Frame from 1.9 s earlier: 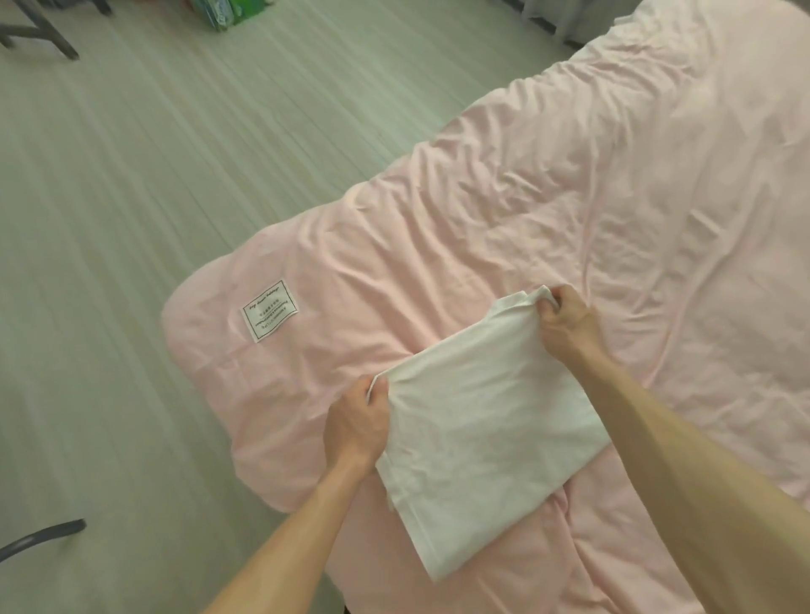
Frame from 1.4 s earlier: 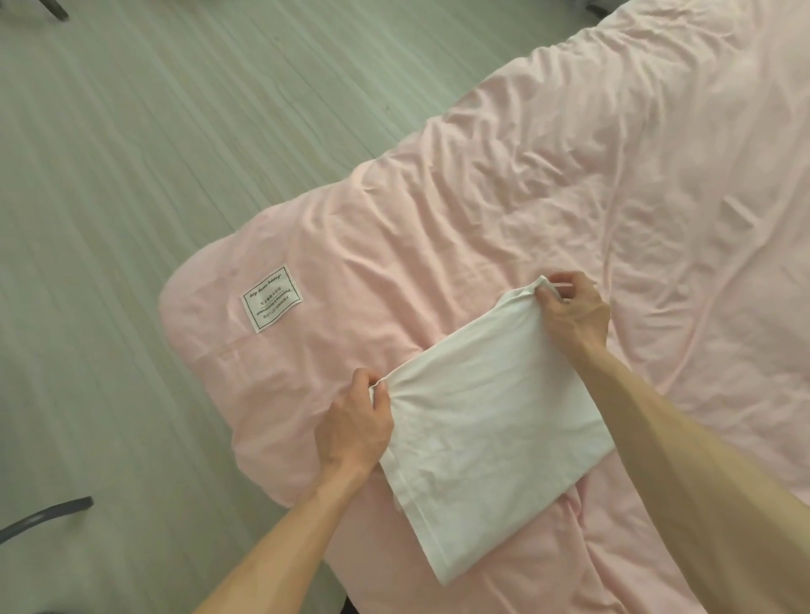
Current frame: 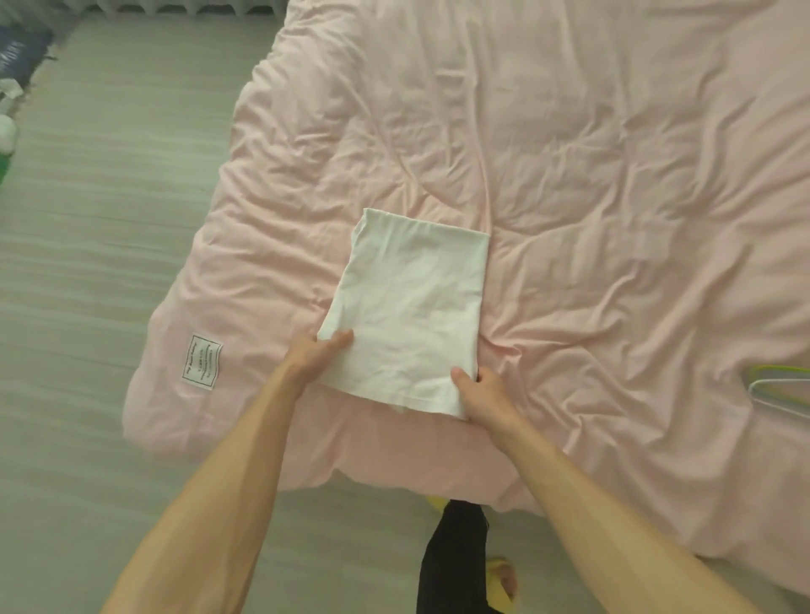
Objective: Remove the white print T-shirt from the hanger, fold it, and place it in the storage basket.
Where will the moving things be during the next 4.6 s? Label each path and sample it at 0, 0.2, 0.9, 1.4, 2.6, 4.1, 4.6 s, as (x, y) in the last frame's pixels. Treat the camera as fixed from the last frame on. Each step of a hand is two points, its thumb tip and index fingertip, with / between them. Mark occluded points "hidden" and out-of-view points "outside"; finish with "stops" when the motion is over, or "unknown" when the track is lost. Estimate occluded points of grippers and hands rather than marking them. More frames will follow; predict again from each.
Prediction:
folded white T-shirt: (413, 311) (427, 346) (440, 420) (433, 361) (430, 333) (327, 532) outside
left hand: (353, 335)/(346, 340) (373, 376)/(365, 371) (356, 471)/(390, 457) (363, 336)/(377, 358) (411, 329)/(409, 298) (203, 610)/(247, 591) outside
right hand: (453, 369)/(455, 377) (497, 392)/(498, 406) (548, 474)/(522, 458) (514, 333)/(513, 363) (435, 332)/(443, 304) (347, 427)/(365, 431) outside

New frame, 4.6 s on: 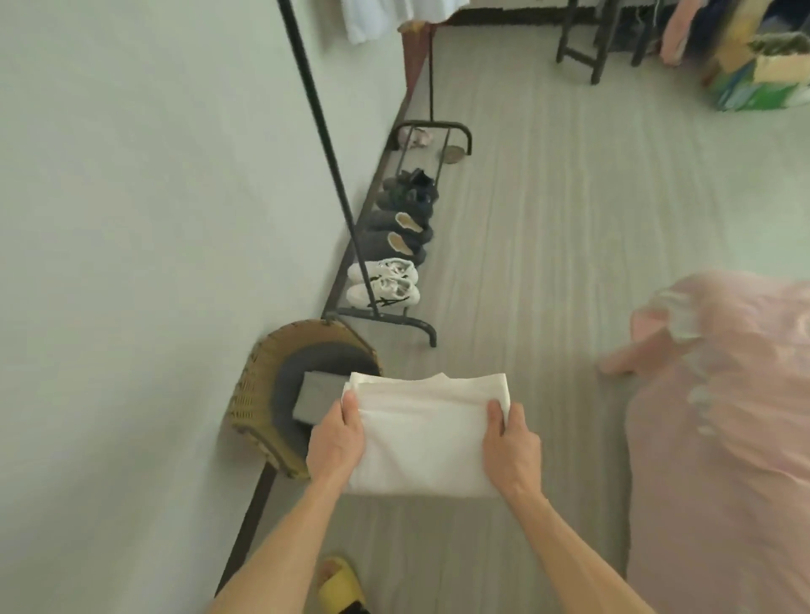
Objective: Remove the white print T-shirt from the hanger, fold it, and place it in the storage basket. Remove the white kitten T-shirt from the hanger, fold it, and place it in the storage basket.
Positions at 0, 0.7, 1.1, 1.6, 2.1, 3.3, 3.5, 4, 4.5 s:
folded white T-shirt: (424, 437) (290, 389) (321, 396) (333, 394) (335, 401) hidden hidden hidden hidden
left hand: (347, 390)/(350, 401) (241, 366)/(240, 373) (289, 382)/(285, 391) (310, 387)/(297, 375) (321, 396)/(319, 380) outside outside outside outside
right hand: (498, 406)/(501, 433) (340, 365)/(338, 382) (355, 378)/(356, 385) (356, 396)/(373, 394) (351, 401)/(361, 385) outside unknown

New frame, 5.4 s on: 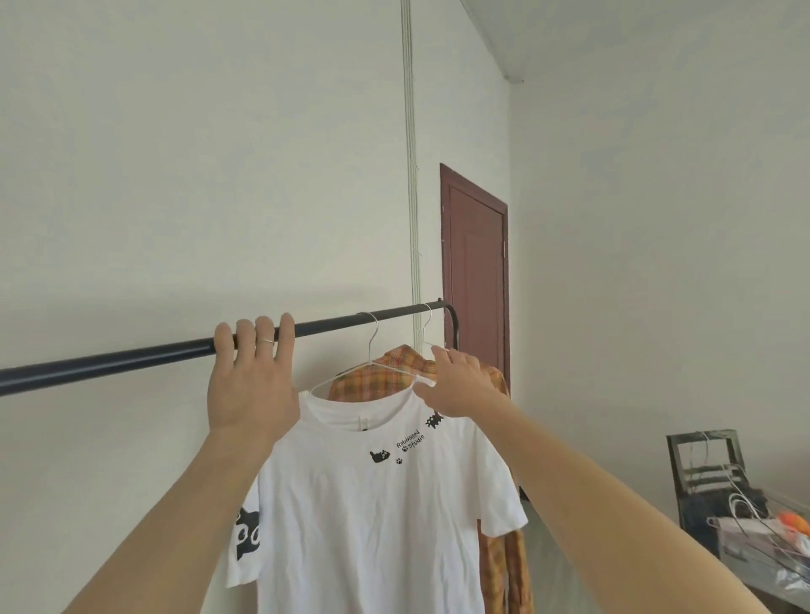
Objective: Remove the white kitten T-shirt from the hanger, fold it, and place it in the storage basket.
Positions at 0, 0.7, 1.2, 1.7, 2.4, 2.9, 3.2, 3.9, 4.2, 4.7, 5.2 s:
white kitten T-shirt: (373, 519) (399, 522) outside hidden hidden hidden hidden hidden hidden hidden hidden
white wire hanger: (371, 373) (365, 350) (459, 399) hidden hidden hidden hidden hidden hidden hidden hidden
left hand: (272, 375)/(267, 325) (277, 380)/(268, 322) (335, 413)/(337, 368) outside unknown
right hand: (416, 382)/(436, 346) (414, 352)/(427, 371) (547, 417)/(586, 460) unknown

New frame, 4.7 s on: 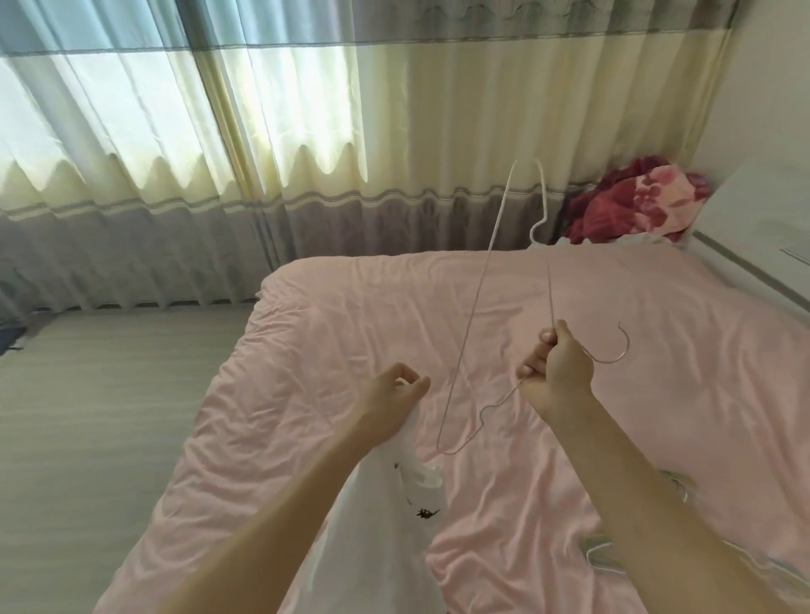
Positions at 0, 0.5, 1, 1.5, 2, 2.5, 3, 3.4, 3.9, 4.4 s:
white kitten T-shirt: (377, 538) (434, 560) (486, 544) (493, 539) (443, 554) (396, 580) outside outside outside (386, 541)
white wire hanger: (513, 329) (658, 506) (693, 564) (689, 567) (657, 546) stops
left hand: (427, 377)/(419, 387) (492, 400)/(484, 408) (526, 410)/(521, 418) (519, 415)/(514, 425) (458, 394)/(452, 403) (309, 482)/(276, 463) (124, 494)/(129, 499) (78, 545)/(60, 549) (109, 566)/(79, 608) (291, 385)/(271, 399)
right hand: (554, 322)/(545, 340) (661, 488)/(660, 502) (695, 513)/(697, 521) (683, 536)/(701, 536) (487, 510)/(477, 478) (457, 406)/(471, 416) (481, 461)/(529, 467) (568, 521)/(659, 536) (632, 578)/(710, 590) (470, 390)/(503, 396)

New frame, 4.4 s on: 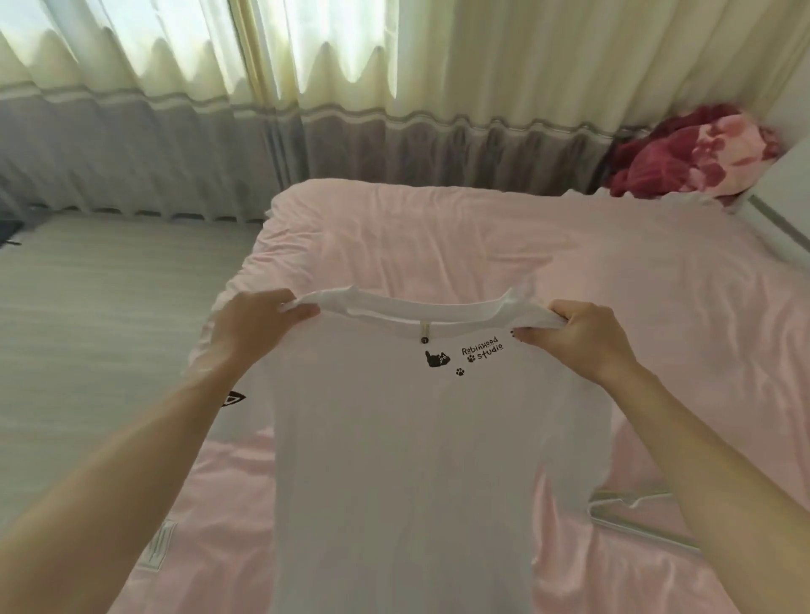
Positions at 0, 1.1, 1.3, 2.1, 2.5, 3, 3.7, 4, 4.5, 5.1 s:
white kitten T-shirt: (408, 475) (399, 419) (401, 425) (402, 464) (402, 464) (405, 473) (402, 475) (403, 476) (405, 480) (407, 487)
left hand: (313, 304)/(290, 318) (344, 336)/(337, 342) (345, 340)/(340, 340) (351, 508)/(341, 479) outside/(319, 554) outside outside outside/(259, 603) outside outside
right hand: (516, 330)/(554, 340) (462, 344)/(466, 349) (461, 345)/(466, 346) (453, 524)/(467, 496) outside/(495, 571) outside outside outside outside outside

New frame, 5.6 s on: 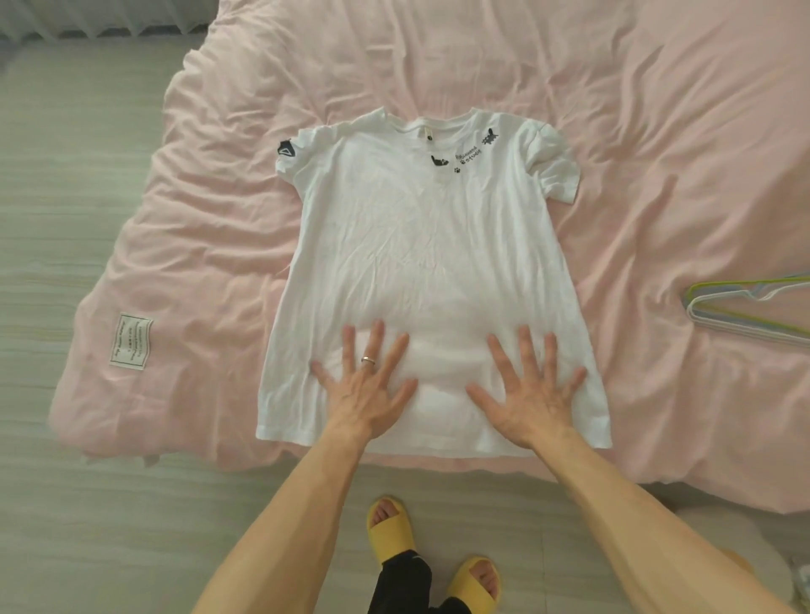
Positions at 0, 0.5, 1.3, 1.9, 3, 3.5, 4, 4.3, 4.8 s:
white kitten T-shirt: (430, 279) (430, 279) (422, 208) (447, 203) (447, 206) (436, 234) (432, 245) (435, 232) (438, 236)
left hand: (414, 376)/(404, 330) (413, 285)/(405, 266) (512, 166)/(510, 146) (527, 149)/(514, 147) (578, 154)/(564, 125) (488, 121)/(506, 145) (479, 160)/(466, 161) (506, 123)/(492, 107) (535, 118)/(526, 126)
right hand: (472, 384)/(494, 334) (546, 269)/(564, 268) (563, 147)/(559, 162) (647, 145)/(639, 168) (608, 165)/(621, 179) (516, 138)/(520, 130) (554, 190)/(537, 205) (536, 191)/(531, 204) (557, 206)/(545, 216)

